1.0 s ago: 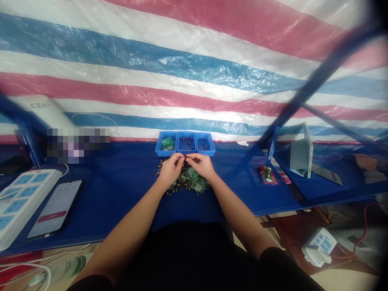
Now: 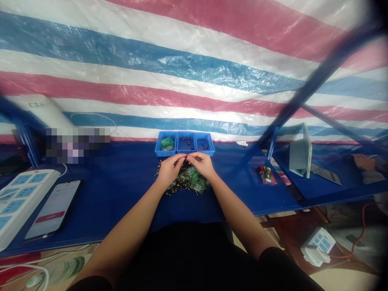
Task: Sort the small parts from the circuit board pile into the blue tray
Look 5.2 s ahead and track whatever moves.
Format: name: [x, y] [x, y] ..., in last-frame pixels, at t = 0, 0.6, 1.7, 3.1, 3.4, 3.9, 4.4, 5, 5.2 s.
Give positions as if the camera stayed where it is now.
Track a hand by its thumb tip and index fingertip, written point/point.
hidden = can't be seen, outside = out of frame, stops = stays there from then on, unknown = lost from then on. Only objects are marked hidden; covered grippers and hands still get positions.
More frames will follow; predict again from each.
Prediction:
right hand: [189, 158]/[187, 157] [189, 158]/[187, 156] [199, 159]/[199, 158] [187, 160]/[188, 160] [187, 160]/[187, 157] stops

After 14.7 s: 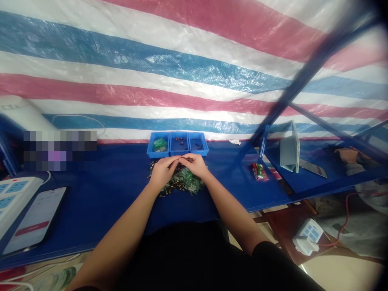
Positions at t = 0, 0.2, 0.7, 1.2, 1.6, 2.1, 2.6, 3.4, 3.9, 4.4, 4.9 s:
small black component: [179, 158] [179, 156] [179, 155] [181, 154] [195, 149] hidden hidden hidden hidden hidden hidden
right hand: [181, 160]/[180, 160] [182, 158]/[181, 158] [182, 159]/[180, 156] [183, 158]/[182, 155] [197, 147]/[195, 146] [189, 161]/[189, 160] [189, 162]/[188, 162] [181, 160]/[180, 160] stops

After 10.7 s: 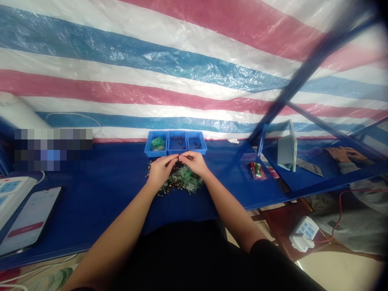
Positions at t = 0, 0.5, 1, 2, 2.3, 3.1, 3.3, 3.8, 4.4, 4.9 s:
small black component: [179, 156] [197, 143] hidden hidden hidden hidden hidden hidden hidden hidden
right hand: [180, 158]/[179, 159] [199, 144]/[199, 141] [188, 159]/[188, 159] [187, 157]/[187, 158] [185, 158]/[186, 160] [181, 158]/[179, 156] stops

